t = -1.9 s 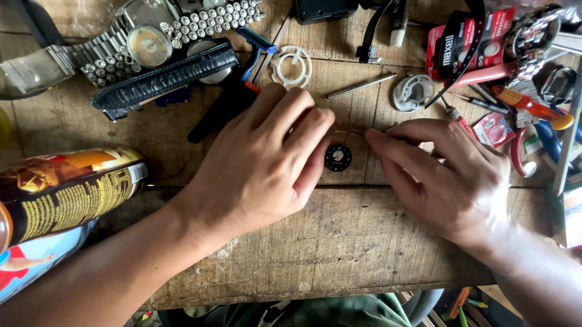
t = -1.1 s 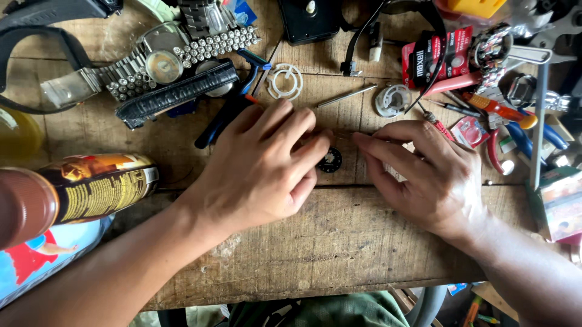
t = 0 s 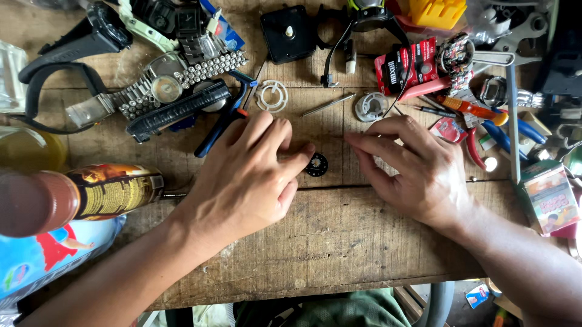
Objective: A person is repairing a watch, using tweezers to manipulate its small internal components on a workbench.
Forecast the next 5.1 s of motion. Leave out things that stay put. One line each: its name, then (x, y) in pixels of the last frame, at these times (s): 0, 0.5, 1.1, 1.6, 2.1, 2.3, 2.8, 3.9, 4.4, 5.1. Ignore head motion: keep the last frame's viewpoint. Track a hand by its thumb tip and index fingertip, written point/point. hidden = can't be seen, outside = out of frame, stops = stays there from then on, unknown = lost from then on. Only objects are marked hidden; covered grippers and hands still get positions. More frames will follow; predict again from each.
thin metal watch stem pin: (336, 137) (340, 135) (332, 138) (330, 139) (329, 140) (329, 140) (329, 140) (329, 147) (328, 148) (333, 151)
left hand: (293, 176)/(300, 152) (315, 156)/(306, 144) (312, 151)/(308, 145) (313, 153)/(304, 147) (312, 148)/(306, 144) (311, 146)/(306, 143) (308, 147)/(310, 140) (323, 154)/(321, 147) (322, 153)/(321, 148) (327, 159)/(318, 139)
right hand: (358, 144)/(351, 135) (361, 141)/(356, 131) (358, 153)/(345, 140) (355, 153)/(343, 141) (353, 153)/(341, 141) (352, 153)/(340, 141) (353, 152)/(341, 140) (343, 156)/(337, 146) (343, 157)/(337, 147) (353, 160)/(344, 150)

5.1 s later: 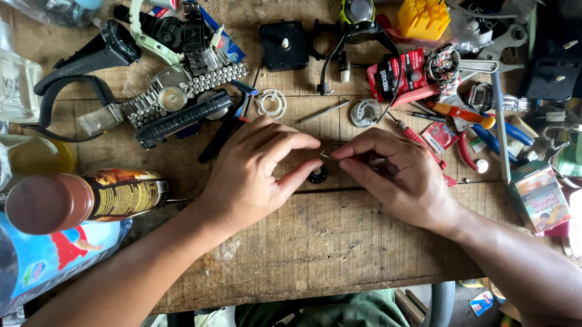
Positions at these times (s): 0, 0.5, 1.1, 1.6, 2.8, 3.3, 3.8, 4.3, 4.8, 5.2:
thin metal watch stem pin: (327, 156) (330, 158) (330, 143) (325, 149) (329, 154) (326, 158) stops
left hand: (322, 164)/(313, 145) (327, 158)/(317, 154) (316, 150)/(309, 151) (316, 152)/(309, 153) (323, 182)/(303, 156) (320, 179)/(300, 154) (314, 177)/(306, 155) stops
right hand: (347, 165)/(338, 155) (345, 166)/(337, 160) (350, 156)/(350, 142) (346, 166)/(338, 155) (345, 167)/(345, 163) (341, 169)/(342, 167) (340, 172)/(338, 168) (341, 171)/(336, 163) stops

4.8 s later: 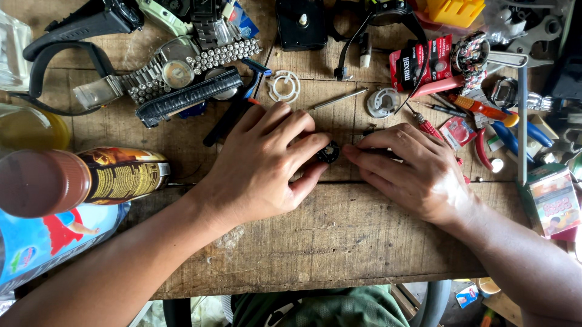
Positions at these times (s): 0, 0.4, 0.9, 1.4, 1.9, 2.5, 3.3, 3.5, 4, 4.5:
round black watch movement: (328, 152) (328, 152) (328, 152) (328, 152) (328, 152) (327, 152) (329, 153) (328, 152) (336, 153) (356, 166)
left hand: (328, 165)/(321, 142) (328, 165)/(321, 142) (329, 164)/(319, 143) (329, 165)/(320, 142) (328, 165)/(321, 142) (325, 163)/(318, 143) (328, 162)/(321, 145) (329, 163)/(324, 141) (340, 164)/(332, 139) (362, 181)/(360, 152)
right hand: (356, 161)/(352, 153) (355, 159)/(353, 153) (358, 150)/(352, 144) (356, 161)/(343, 154) (356, 163)/(346, 158) (355, 172)/(345, 159) (360, 166)/(342, 153) (380, 138)/(384, 124) (402, 127)/(401, 122) (378, 174)/(363, 148)

